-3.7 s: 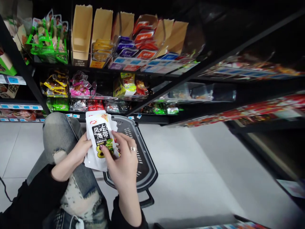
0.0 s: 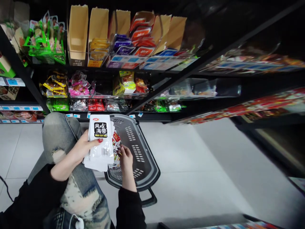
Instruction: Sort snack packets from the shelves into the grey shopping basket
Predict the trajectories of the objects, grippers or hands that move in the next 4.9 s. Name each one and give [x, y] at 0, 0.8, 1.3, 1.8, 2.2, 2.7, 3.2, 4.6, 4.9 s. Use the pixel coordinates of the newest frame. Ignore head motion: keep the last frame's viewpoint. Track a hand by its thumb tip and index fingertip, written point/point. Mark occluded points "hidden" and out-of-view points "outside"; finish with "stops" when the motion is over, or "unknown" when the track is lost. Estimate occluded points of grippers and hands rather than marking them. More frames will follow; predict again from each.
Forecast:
stack of white kelp snack packets: [99, 143] [96, 140] [92, 146] [94, 142] [98, 142] stops
white kelp snack packet: [101, 138] [127, 136] [102, 147] [109, 146] [126, 158] hidden hidden hidden hidden
white kelp snack packet: hidden [97, 140] [96, 139] [95, 139] [99, 142] [103, 144] [127, 153] [119, 148] [132, 160]
left hand: [103, 140]/[100, 130] [98, 135]/[96, 130] [102, 141]/[101, 131] [101, 139]/[99, 130] [100, 141]/[98, 131] [103, 142]/[97, 131] [98, 137]/[97, 130] stops
right hand: [123, 142]/[119, 145] [118, 149]/[123, 149] [103, 147]/[111, 138] [113, 145]/[117, 147] [130, 154]/[131, 158] [111, 145]/[112, 145] [127, 145]/[131, 149] [121, 144]/[124, 145] [137, 153]/[138, 159]

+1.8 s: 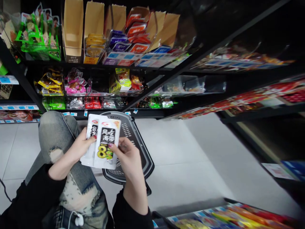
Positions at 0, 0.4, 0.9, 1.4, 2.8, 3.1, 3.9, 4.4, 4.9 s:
white kelp snack packet: [107, 144] [123, 154] hidden hidden hidden hidden hidden hidden hidden
white kelp snack packet: [92, 137] [97, 140] [101, 142] [124, 149] [116, 145] [129, 156] hidden hidden hidden
white kelp snack packet: hidden hidden hidden [95, 139] [94, 139] [95, 139] [97, 143] [126, 144] [102, 146]
right hand: [110, 143]/[114, 144] [127, 150]/[128, 154] [109, 143]/[110, 143] [125, 142]/[128, 146] [119, 141]/[121, 142] [134, 149]/[134, 155] [102, 139]/[108, 142] [132, 138]/[137, 142] [102, 144]/[108, 133]

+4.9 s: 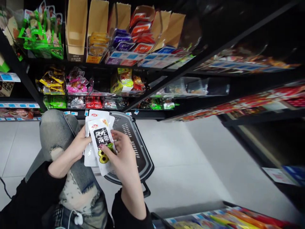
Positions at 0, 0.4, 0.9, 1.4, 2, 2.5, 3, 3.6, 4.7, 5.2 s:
stack of white kelp snack packets: [93, 137] [94, 138] [97, 138] [96, 133] [94, 133] [100, 136] [102, 137] [96, 141] [95, 134] [84, 133]
white kelp snack packet: [103, 146] [112, 145] [115, 153] hidden hidden hidden hidden hidden hidden hidden
white kelp snack packet: [95, 141] [94, 141] [99, 141] [108, 144] [106, 141] [137, 148] [115, 152] hidden hidden hidden
white kelp snack packet: hidden hidden hidden [96, 132] [94, 133] [99, 136] [101, 136] [110, 140] [134, 146] [111, 154]
left hand: [101, 136]/[98, 123] [101, 136]/[99, 124] [101, 138]/[97, 125] [101, 134]/[97, 125] [101, 135]/[98, 123] [102, 138]/[100, 127] [105, 140]/[101, 127] [100, 136]/[99, 126] [95, 128]/[95, 126] [83, 124]/[103, 126]
right hand: [103, 144]/[110, 132] [116, 142]/[118, 142] [120, 150]/[122, 154] [112, 142]/[116, 146] [109, 138]/[120, 127] [137, 147]/[141, 148] [120, 146]/[120, 147] [118, 140]/[119, 139] [130, 148]/[132, 148] [117, 143]/[116, 148]

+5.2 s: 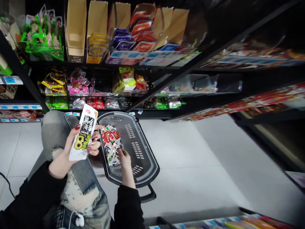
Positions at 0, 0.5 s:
stack of white kelp snack packets: [83, 133] [94, 135]
left hand: [81, 124]/[102, 127] [96, 133]/[101, 130]
right hand: [119, 144]/[118, 149] [105, 145]/[105, 143]

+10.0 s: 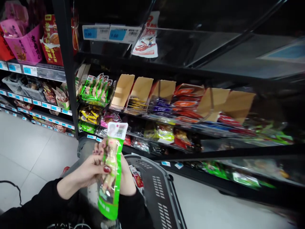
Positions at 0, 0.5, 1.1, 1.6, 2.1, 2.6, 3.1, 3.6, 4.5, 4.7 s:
green chicken foot packet: [112, 170] [89, 134] [75, 143] [67, 145] [80, 148] [92, 160] [95, 158] [93, 161] [69, 153] [64, 150]
green chicken foot packet: hidden hidden [88, 89] [92, 87] [89, 149] [102, 164] [125, 164] [105, 172] [71, 153] [67, 150]
left hand: [110, 168]/[111, 167] [91, 137]/[90, 136] [80, 149]/[78, 142] [67, 143]/[59, 131] [90, 148]/[91, 151] [103, 162]/[105, 159] [100, 158]/[103, 150] [109, 167]/[106, 161] [72, 152]/[63, 133] [69, 149]/[73, 144]
right hand: [103, 145]/[102, 147] [97, 150]/[96, 149] [86, 91]/[89, 90] [96, 95]/[96, 96] [94, 162]/[93, 161] [105, 169]/[104, 171] [127, 169]/[127, 173] [93, 169]/[92, 181] unknown

